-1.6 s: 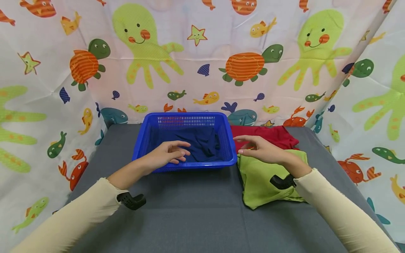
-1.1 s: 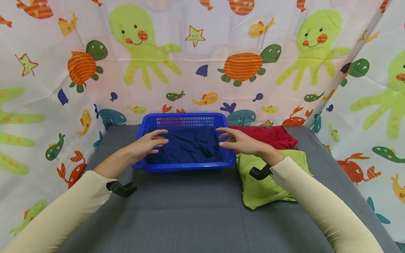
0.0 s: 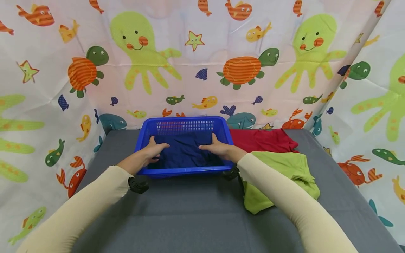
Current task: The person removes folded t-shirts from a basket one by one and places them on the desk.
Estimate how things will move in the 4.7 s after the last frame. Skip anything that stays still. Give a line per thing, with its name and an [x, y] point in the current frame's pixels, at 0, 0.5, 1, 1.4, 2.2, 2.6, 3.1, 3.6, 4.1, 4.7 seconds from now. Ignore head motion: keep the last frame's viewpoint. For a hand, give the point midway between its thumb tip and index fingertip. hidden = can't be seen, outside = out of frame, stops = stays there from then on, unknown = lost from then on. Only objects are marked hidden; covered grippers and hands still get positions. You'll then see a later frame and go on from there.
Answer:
navy blue folded t-shirt: [184, 152] [184, 152] [182, 150] [181, 149] [180, 152] [180, 152] [180, 148] [181, 143] [182, 141] [177, 141]
left hand: [163, 140] [172, 143] [172, 149] [172, 149] [170, 147] [168, 145] [169, 137] [165, 129] [161, 127] [154, 125]
right hand: [208, 140] [204, 140] [198, 149] [201, 151] [202, 148] [204, 145] [205, 140] [206, 131] [208, 128] [206, 127]

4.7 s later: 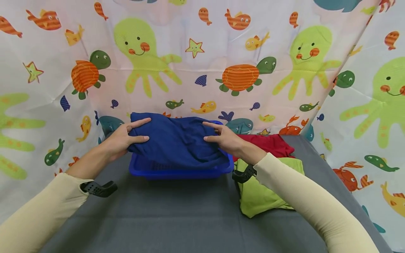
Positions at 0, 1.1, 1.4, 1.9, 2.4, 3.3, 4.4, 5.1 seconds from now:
navy blue folded t-shirt: [176, 141] [152, 163] [142, 170] [134, 171] [142, 171] [173, 168] [225, 164] [264, 163]
left hand: [154, 127] [127, 146] [117, 152] [107, 153] [116, 153] [144, 155] [194, 153] [232, 151]
right hand: [204, 130] [186, 151] [180, 156] [172, 157] [182, 155] [209, 152] [256, 150] [294, 149]

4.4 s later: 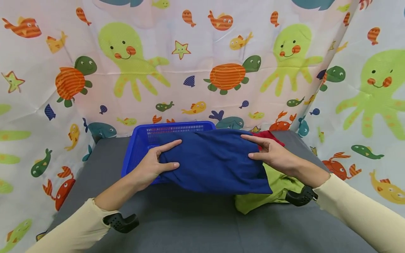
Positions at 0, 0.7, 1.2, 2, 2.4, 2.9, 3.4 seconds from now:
navy blue folded t-shirt: [214, 161] [252, 157] [267, 156] [297, 175] [316, 192] [324, 209] [320, 213]
left hand: [183, 151] [221, 148] [238, 147] [269, 169] [289, 187] [294, 207] [288, 216]
right hand: [244, 145] [280, 143] [294, 141] [319, 159] [333, 172] [337, 185] [335, 194]

